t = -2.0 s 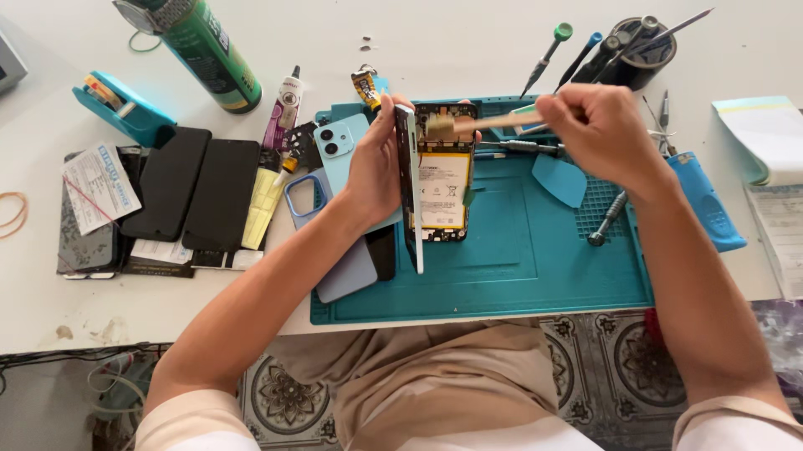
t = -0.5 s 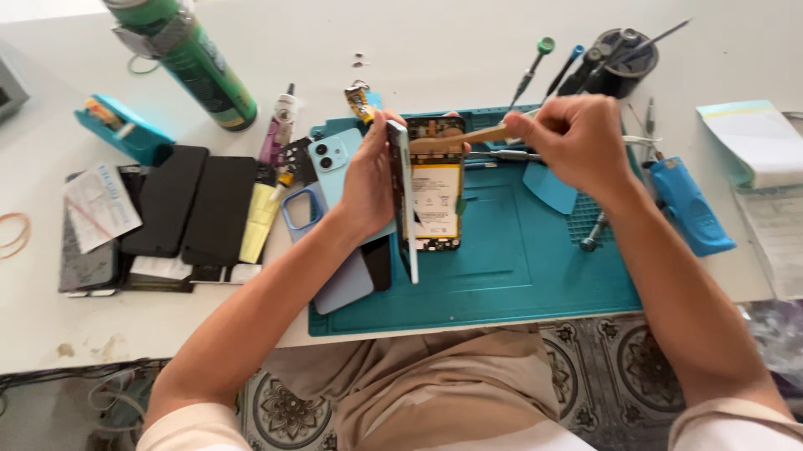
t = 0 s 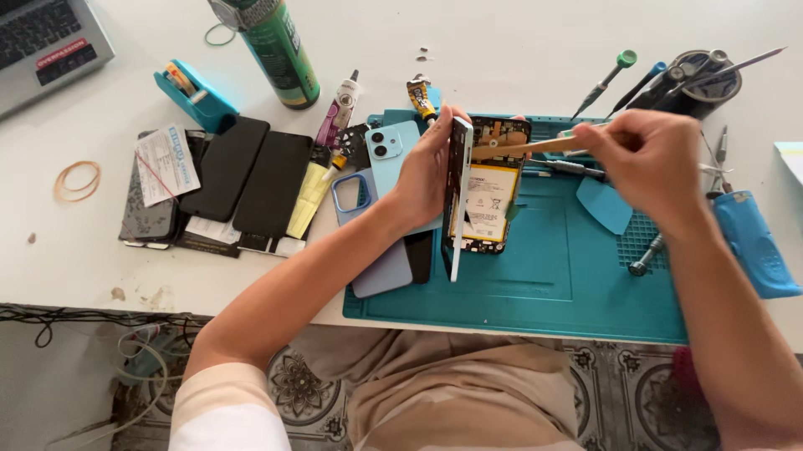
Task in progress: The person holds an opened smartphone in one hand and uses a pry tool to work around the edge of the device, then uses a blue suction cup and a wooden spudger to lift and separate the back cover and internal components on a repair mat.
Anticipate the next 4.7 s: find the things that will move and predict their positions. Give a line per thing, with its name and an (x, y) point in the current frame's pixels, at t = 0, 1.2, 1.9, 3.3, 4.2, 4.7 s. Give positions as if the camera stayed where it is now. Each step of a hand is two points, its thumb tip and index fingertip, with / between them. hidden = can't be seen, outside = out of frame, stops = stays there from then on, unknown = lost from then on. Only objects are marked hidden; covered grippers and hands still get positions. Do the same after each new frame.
opened smartphone with frame: (487, 188) (483, 186) (481, 185) (481, 187) (472, 183) (461, 163)
wooden toothbrush: (533, 148) (563, 150) (523, 200) (530, 233) (585, 194) (614, 191)
left hand: (444, 106)/(468, 126) (438, 108)/(463, 127) (442, 104)/(468, 125) (446, 109)/(466, 130) (428, 102)/(447, 129) (405, 96)/(457, 89)
right hand: (581, 131)/(597, 144) (601, 133)/(621, 147) (557, 185)/(567, 181) (563, 222)/(566, 231) (608, 178)/(624, 151) (509, 199)/(505, 147)

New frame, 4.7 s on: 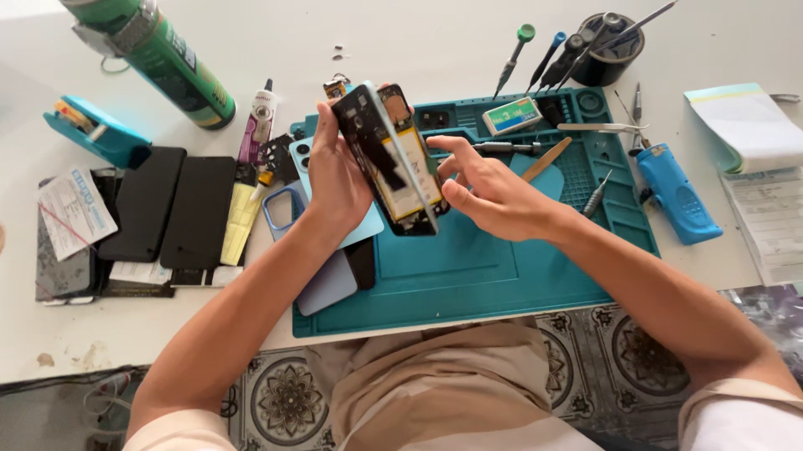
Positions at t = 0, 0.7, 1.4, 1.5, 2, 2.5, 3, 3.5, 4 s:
opened smartphone with frame: (391, 160) (387, 148) (391, 153) (394, 155) (425, 128) (422, 113) (403, 88) (419, 81) (426, 76)
left hand: (319, 102)/(372, 86) (322, 101)/(362, 91) (316, 95)/(355, 84) (317, 96)/(352, 86) (350, 95)/(392, 101) (337, 89)/(389, 92) (318, 88)/(359, 80) (358, 93)/(369, 74) (367, 97)/(381, 83)
right hand: (440, 190)/(431, 137) (430, 202)/(423, 139) (433, 197)/(418, 129) (435, 187)/(419, 131) (470, 125)/(469, 97) (488, 104)/(479, 87) (462, 132)/(471, 93) (480, 124)/(488, 71) (491, 116)/(494, 61)

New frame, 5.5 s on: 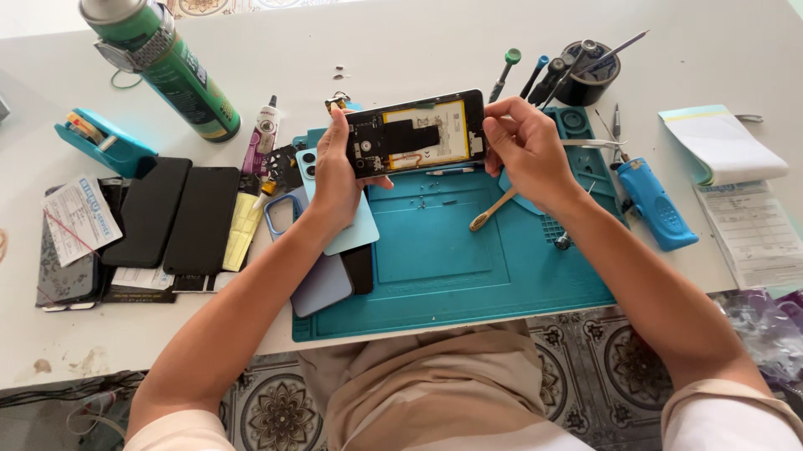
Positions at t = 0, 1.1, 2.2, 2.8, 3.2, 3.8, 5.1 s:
opened smartphone with frame: (415, 134) (416, 138) (424, 150) stops
left hand: (334, 109)/(371, 120) (341, 106)/(373, 124) (354, 111)/(382, 132) (357, 112)/(385, 135) (350, 111)/(380, 133) stops
right hand: (487, 121)/(479, 123) (481, 127)/(474, 97) (457, 165)/(449, 132) (463, 156)/(455, 142) (489, 113)/(473, 103) (482, 125)/(472, 115) (486, 119)/(474, 117)

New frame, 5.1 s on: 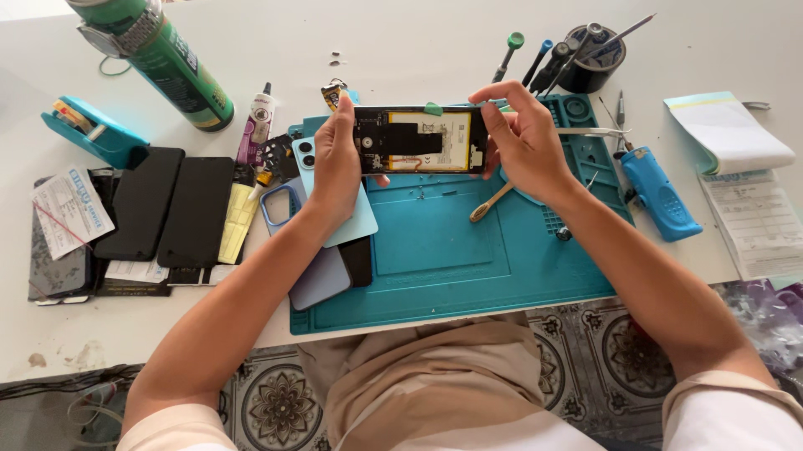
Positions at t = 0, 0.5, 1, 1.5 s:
opened smartphone with frame: (420, 139) (415, 143) (414, 145) (440, 153)
left hand: (345, 99)/(378, 126) (341, 98)/(371, 124) (340, 103)/(368, 131) (366, 129)/(395, 138)
right hand: (485, 108)/(472, 106) (473, 118)/(458, 104) (463, 130)/(462, 117) (508, 101)/(485, 100)

